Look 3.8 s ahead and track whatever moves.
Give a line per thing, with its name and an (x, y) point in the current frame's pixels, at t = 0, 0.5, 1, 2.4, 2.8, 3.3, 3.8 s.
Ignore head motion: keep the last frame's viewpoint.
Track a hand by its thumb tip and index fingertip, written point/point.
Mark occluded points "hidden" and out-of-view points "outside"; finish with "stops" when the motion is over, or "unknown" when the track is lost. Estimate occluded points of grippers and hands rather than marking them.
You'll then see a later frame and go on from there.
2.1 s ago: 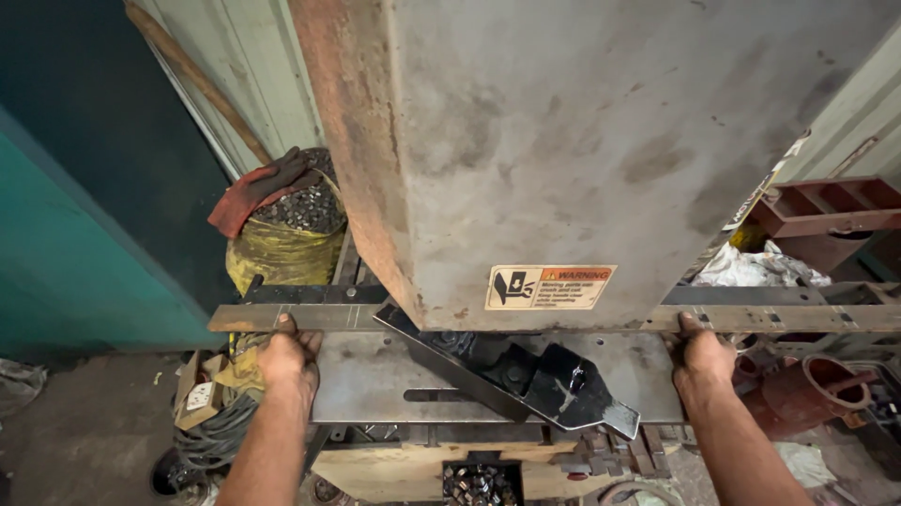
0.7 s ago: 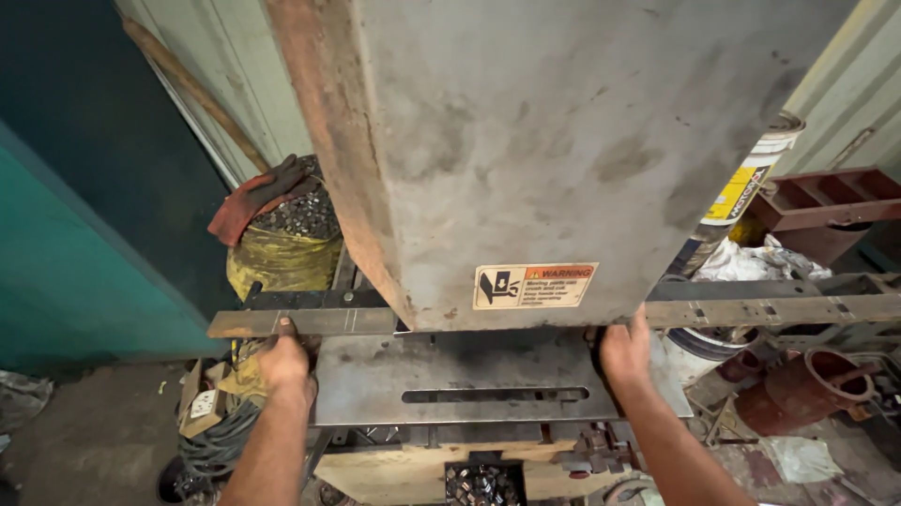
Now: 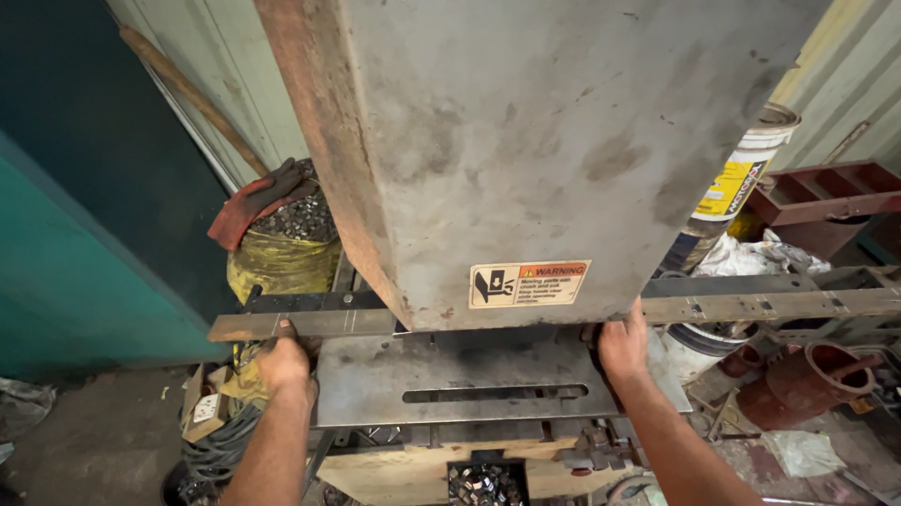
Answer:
long flat steel bar with punched holes: (673, 309) (671, 306) (689, 307) (698, 306) stops
left hand: (284, 322)/(295, 323) (218, 329)/(235, 328) (256, 346)/(264, 339) (291, 329)/(292, 328) (285, 326)/(287, 328) (296, 327)/(273, 329) (307, 319)/(275, 332)
right hand: (612, 303)/(610, 283) (664, 350)/(643, 363) (699, 308)/(702, 309) (668, 307)/(673, 302) (618, 387)/(606, 373) (608, 303)/(612, 280) (614, 307)/(628, 274)

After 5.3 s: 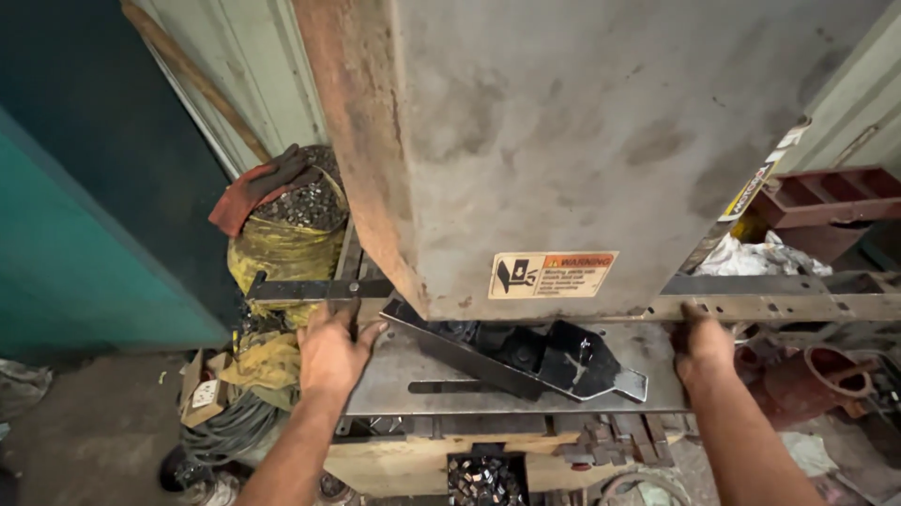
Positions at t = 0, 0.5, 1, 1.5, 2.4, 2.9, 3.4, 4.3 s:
long flat steel bar with punched holes: (735, 305) (737, 310) (738, 307) (741, 307) (741, 303) (740, 303) (745, 308) (755, 306)
black hinged punch stripper guard with handle: (518, 354) (518, 354) (518, 354) (518, 346) hidden hidden (526, 334) (517, 358)
left hand: (383, 325)/(353, 300) (382, 326)/(345, 316) (383, 326)/(349, 314) (387, 327)/(354, 313) (389, 322)/(354, 318) (389, 321)/(355, 311) (391, 319)/(352, 311) (402, 327)/(405, 316)
right hand: (684, 303)/(689, 300) (686, 308)/(697, 298) (675, 317)/(689, 315) (637, 368)/(639, 343) (625, 293)/(630, 270) (626, 291)/(627, 270) (652, 339)/(649, 324) (689, 305)/(706, 296)

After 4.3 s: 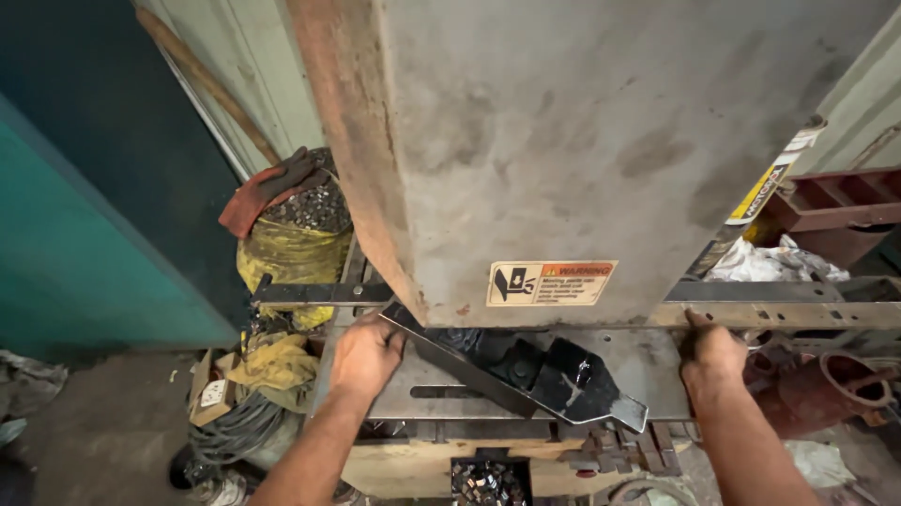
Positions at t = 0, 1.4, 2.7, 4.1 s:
left hand: (400, 335)/(402, 323) (413, 343)/(404, 342) (412, 335)/(403, 333) (417, 333)/(406, 333)
right hand: (692, 312)/(709, 303) (693, 312)/(701, 304) (637, 363)/(639, 338) (621, 315)/(634, 290)

